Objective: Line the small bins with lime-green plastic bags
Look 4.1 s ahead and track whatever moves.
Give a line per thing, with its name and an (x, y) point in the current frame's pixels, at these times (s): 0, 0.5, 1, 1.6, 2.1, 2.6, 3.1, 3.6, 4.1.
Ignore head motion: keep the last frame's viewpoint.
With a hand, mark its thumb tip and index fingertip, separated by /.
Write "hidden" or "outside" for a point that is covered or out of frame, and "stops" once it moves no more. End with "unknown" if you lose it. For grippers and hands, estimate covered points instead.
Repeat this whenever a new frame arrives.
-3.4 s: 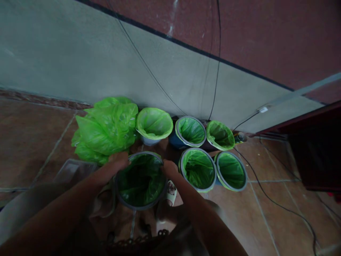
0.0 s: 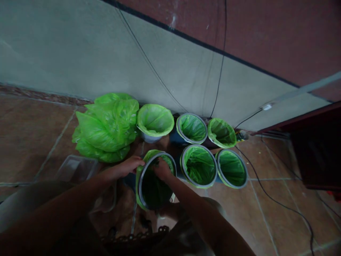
blue bin with grey rim and green liner: (151, 181) (154, 180) (154, 182) (151, 181) (155, 184) (150, 183) (150, 186) (148, 188) (149, 183)
left hand: (147, 166)/(146, 167) (152, 171)/(152, 170) (150, 168)/(150, 166) (151, 169)/(150, 165) (155, 168)/(152, 167) (150, 167)/(149, 164) (149, 172)/(149, 168) (149, 172)/(149, 168) (145, 163)/(146, 161)

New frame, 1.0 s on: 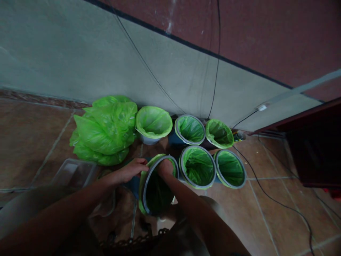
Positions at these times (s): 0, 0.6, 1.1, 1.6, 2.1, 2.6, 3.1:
blue bin with grey rim and green liner: (153, 184) (151, 183) (154, 186) (150, 186) (149, 188) (148, 190) (148, 185)
left hand: (149, 171)/(149, 169) (150, 171)/(149, 168) (154, 170)/(151, 169) (149, 170)/(148, 166) (148, 174)/(149, 170) (148, 174)/(148, 171) (144, 165)/(145, 163)

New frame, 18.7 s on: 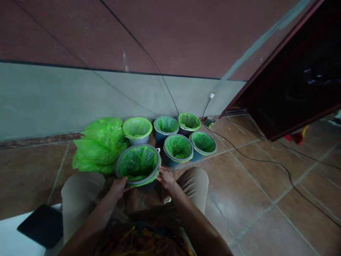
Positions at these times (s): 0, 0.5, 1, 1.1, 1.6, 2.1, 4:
blue bin with grey rim and green liner: (139, 168) (140, 177) (148, 173) (150, 174) (149, 174) (148, 175) (150, 177)
left hand: (128, 178)/(128, 178) (128, 180)/(127, 183) (138, 171)/(137, 173) (139, 171)/(139, 173) (144, 181)/(143, 182) (142, 180)/(143, 177) (139, 175)/(140, 177)

